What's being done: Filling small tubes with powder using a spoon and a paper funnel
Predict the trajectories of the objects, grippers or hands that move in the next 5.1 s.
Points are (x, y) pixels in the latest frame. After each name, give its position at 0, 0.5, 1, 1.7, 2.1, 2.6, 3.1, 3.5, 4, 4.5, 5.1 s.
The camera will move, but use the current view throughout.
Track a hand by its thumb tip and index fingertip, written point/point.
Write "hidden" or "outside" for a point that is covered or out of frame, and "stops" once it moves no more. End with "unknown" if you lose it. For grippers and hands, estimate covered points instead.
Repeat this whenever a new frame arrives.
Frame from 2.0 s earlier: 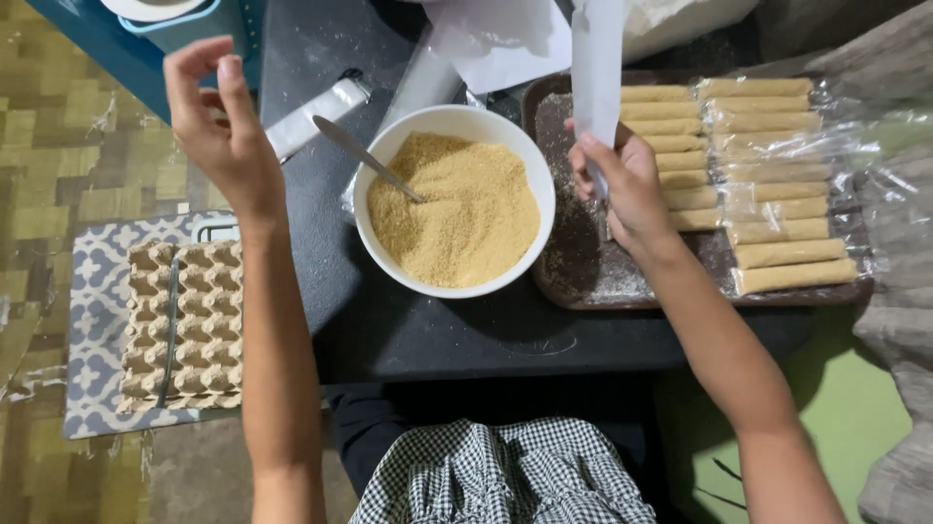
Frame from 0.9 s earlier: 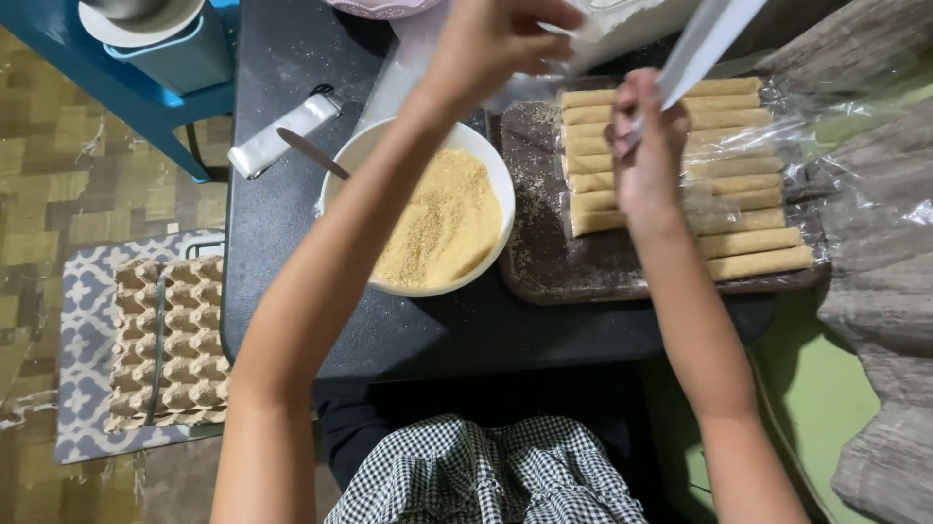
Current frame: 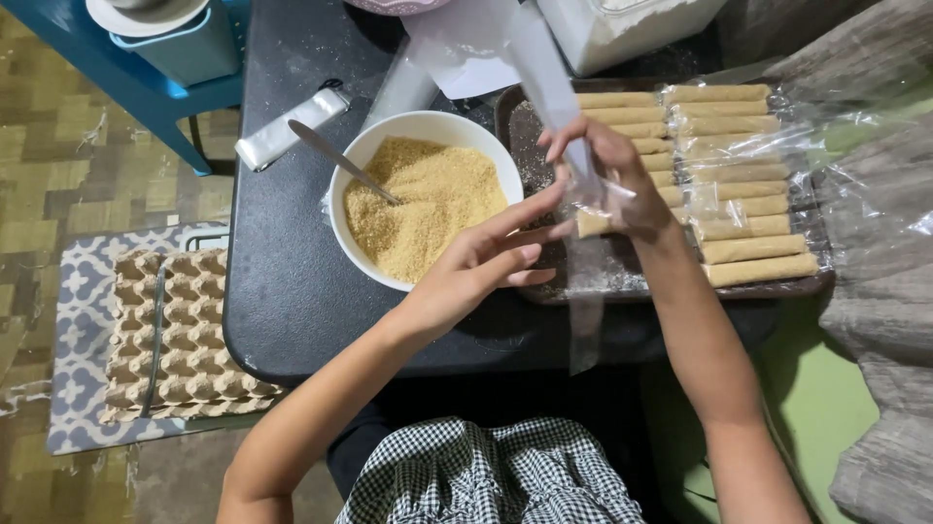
white paper funnel: (547, 80) (532, 105) (534, 110) (405, 55) (400, 74) (420, 93) (420, 90) (442, 103) (447, 118) (459, 124) (474, 98)
narrow clear plastic tube bag: (586, 269) (567, 283) (592, 272) (591, 261) (587, 261) (585, 262) (582, 261) (590, 253) (598, 258) (609, 263) (602, 262)
left hand: (536, 251)/(559, 189) (515, 251)/(540, 203) (482, 176)/(486, 130) (422, 66)/(425, 56) (430, 90)/(433, 89) (458, 102)/(482, 119) (449, 111)/(449, 97) (489, 135)/(471, 107) (489, 134)/(466, 94) (500, 146)/(481, 102) (286, 77)/(267, 63)
right hand: (578, 171)/(551, 157) (561, 197)/(549, 172) (534, 200)/(540, 190) (541, 187)/(535, 182) (539, 188)/(534, 175) (534, 181)/(527, 165) (529, 194)/(521, 169) (520, 189)/(517, 162) (523, 183)/(523, 154) (525, 176)/(521, 140) (534, 171)/(523, 138)

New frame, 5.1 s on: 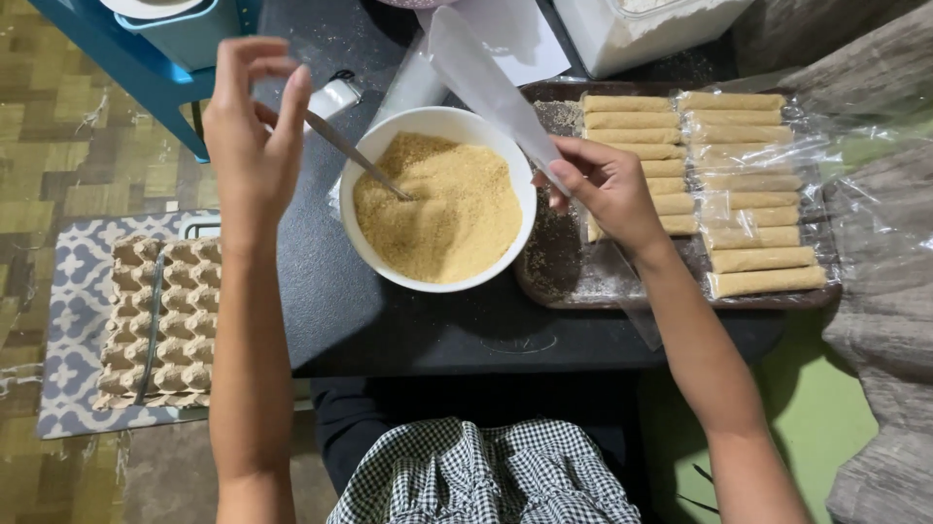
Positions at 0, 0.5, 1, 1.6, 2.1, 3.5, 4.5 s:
white paper funnel: (493, 95) (495, 103) (490, 121) (471, 160) (469, 174) (484, 152) (498, 108)
metal spoon: (360, 160) (399, 144) (369, 132) (358, 137) (356, 113) (328, 96) (345, 116)
narrow clear plastic tube bag: (615, 268) (617, 269) (616, 275) (618, 291) (618, 296) (612, 293) (608, 285)
left hand: (304, 66)/(284, 50) (402, 97)/(414, 119) (324, 64)/(350, 87) (273, 63)/(304, 81) (262, 77)/(299, 86) (204, 72)/(243, 72) (230, 65)/(271, 73)
right hand: (551, 173)/(540, 138) (560, 163)/(538, 132) (552, 167)/(531, 163) (536, 195)/(516, 180) (531, 200)/(512, 196) (538, 186)/(518, 184) (562, 170)/(535, 170)

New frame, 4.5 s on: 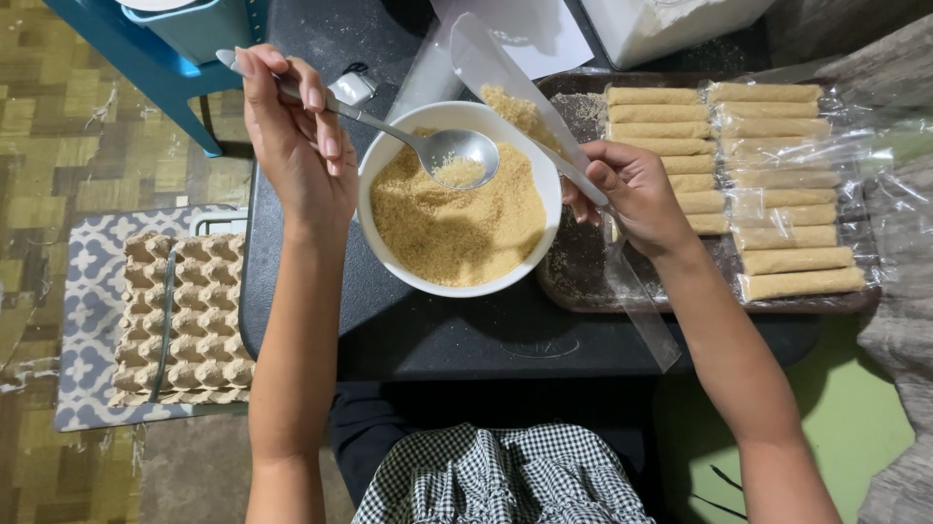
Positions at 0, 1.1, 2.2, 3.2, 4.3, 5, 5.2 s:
white paper funnel: (520, 105) (521, 105) (516, 127) (491, 158) (535, 95) (489, 148) (488, 151)
metal spoon: (367, 119) (372, 121) (398, 130) (407, 135) (428, 159) (404, 154) (389, 137)
left hand: (243, 64)/(285, 72) (257, 66)/(298, 77) (318, 76)/(358, 87) (275, 140)/(337, 138) (392, 116)/(420, 141) (296, 68)/(345, 100) (257, 77)/(312, 92)
right hand: (590, 171)/(558, 170) (596, 177)/(555, 158) (575, 178)/(549, 155) (561, 190)/(532, 178) (589, 167)/(558, 169) (558, 189)/(533, 177) (555, 193)/(531, 184)

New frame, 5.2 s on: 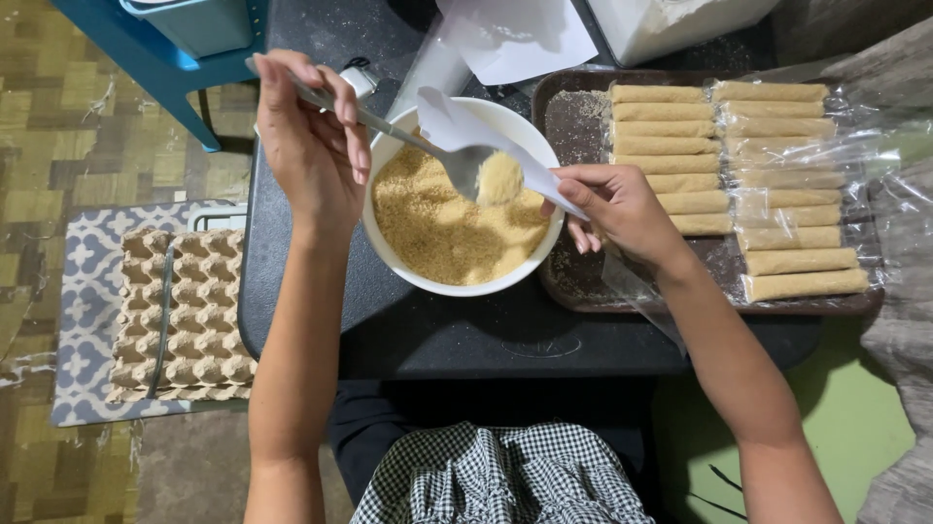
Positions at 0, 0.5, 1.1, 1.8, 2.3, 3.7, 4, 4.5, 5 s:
white paper funnel: (493, 148) (495, 156) (499, 158) (496, 155) (517, 116) (598, 74) (673, 59) outside (781, 29)
metal spoon: (394, 132) (390, 115) (396, 115) (401, 110) (360, 92) (366, 100) (377, 106) (383, 110) (379, 118)
narrow clear plastic tube bag: (637, 288) (638, 290) (639, 290) (639, 289) (633, 280) (597, 224) (607, 212) (720, 184) (700, 215)
left hand: (261, 69)/(316, 85) (263, 82)/(315, 88) (272, 89)/(324, 94) (258, 101)/(317, 99) (219, 87)/(267, 80) (222, 85)/(271, 80) (230, 76)/(293, 80) (239, 76)/(298, 81) (241, 75)/(306, 89)
right hand: (561, 191)/(536, 182) (562, 198)/(538, 191) (560, 197)/(540, 203) (563, 192)/(538, 186) (576, 180)/(546, 154) (613, 164)/(579, 136) (639, 133)/(624, 125) outside (817, 71)/(736, 68)

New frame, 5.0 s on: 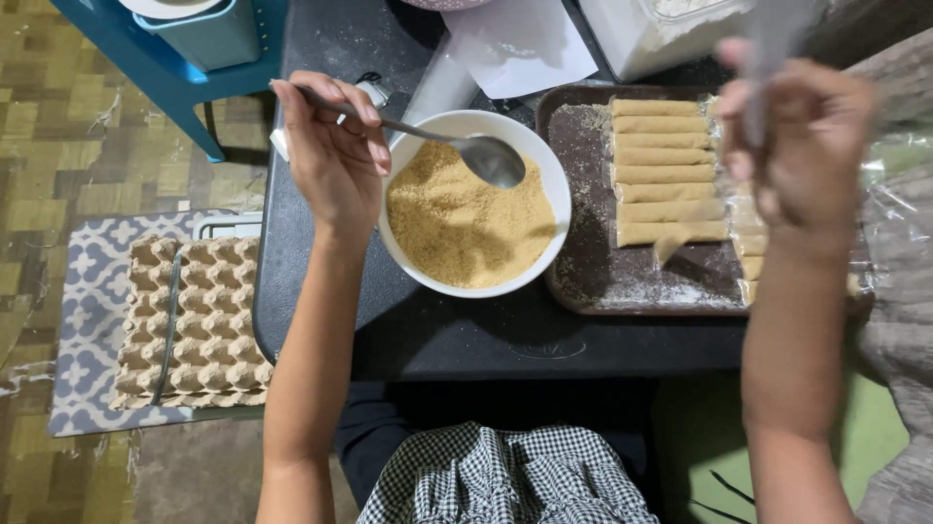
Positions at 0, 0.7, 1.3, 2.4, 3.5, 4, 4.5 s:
white paper funnel: (770, 51) (512, 148) (505, 158) (496, 193) (500, 186) (520, 148) (540, 127)
metal spoon: (404, 128) (458, 183) (433, 173) (423, 145) (375, 134) (321, 114) (344, 112)
narrow clear plastic tube bag: (700, 218) (617, 240) (612, 248) (611, 262) (612, 261) (610, 252) (611, 249)
left hand: (281, 89)/(338, 102) (426, 129)/(460, 170) (356, 87)/(396, 127) (311, 112)/(366, 127) (225, 126)/(294, 129) (189, 115)/(235, 110) (215, 105)/(264, 104)
right hand: (803, 88)/(730, 85) (564, 185)/(555, 170) (560, 196)/(548, 207) (555, 227)/(546, 239) (559, 220)/(541, 224) (582, 201)/(561, 209) (598, 198)/(554, 181)

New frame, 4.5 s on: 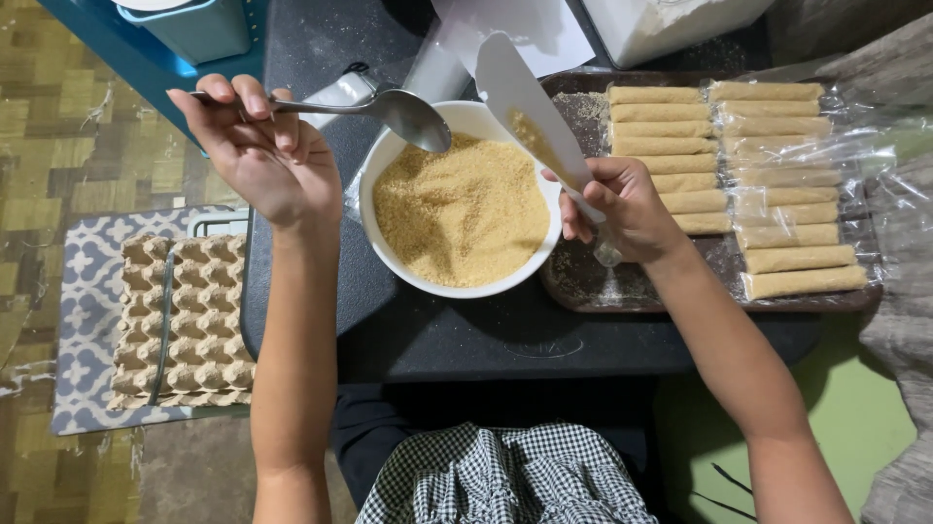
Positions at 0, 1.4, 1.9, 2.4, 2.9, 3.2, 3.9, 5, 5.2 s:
white paper funnel: (531, 119) (512, 130) (497, 156) (497, 172) (498, 168) (499, 168) (514, 138) (617, 82) (656, 69)
metal spoon: (321, 108) (439, 199) (408, 174) (398, 137) (413, 143) (385, 137) (304, 105) (384, 130) (398, 139)
narrow clear plastic tube bag: (606, 247) (609, 251) (610, 253) (611, 257) (611, 257) (609, 255) (605, 249) (602, 230) (616, 220)
left hand: (181, 103)/(233, 100) (397, 131)/(433, 172) (290, 92)/(349, 130) (257, 108)/(316, 115) (282, 129)/(349, 135) (234, 131)/(310, 132) (168, 111)/(207, 103) (252, 94)/(321, 107) (295, 95)/(352, 114)
right hand: (592, 194)/(547, 176) (568, 185)/(549, 192) (554, 207)/(542, 214) (547, 215)/(543, 224) (550, 213)/(546, 226) (551, 214)/(545, 222) (572, 196)/(548, 200) (605, 177)/(582, 168) (627, 155)/(607, 153)

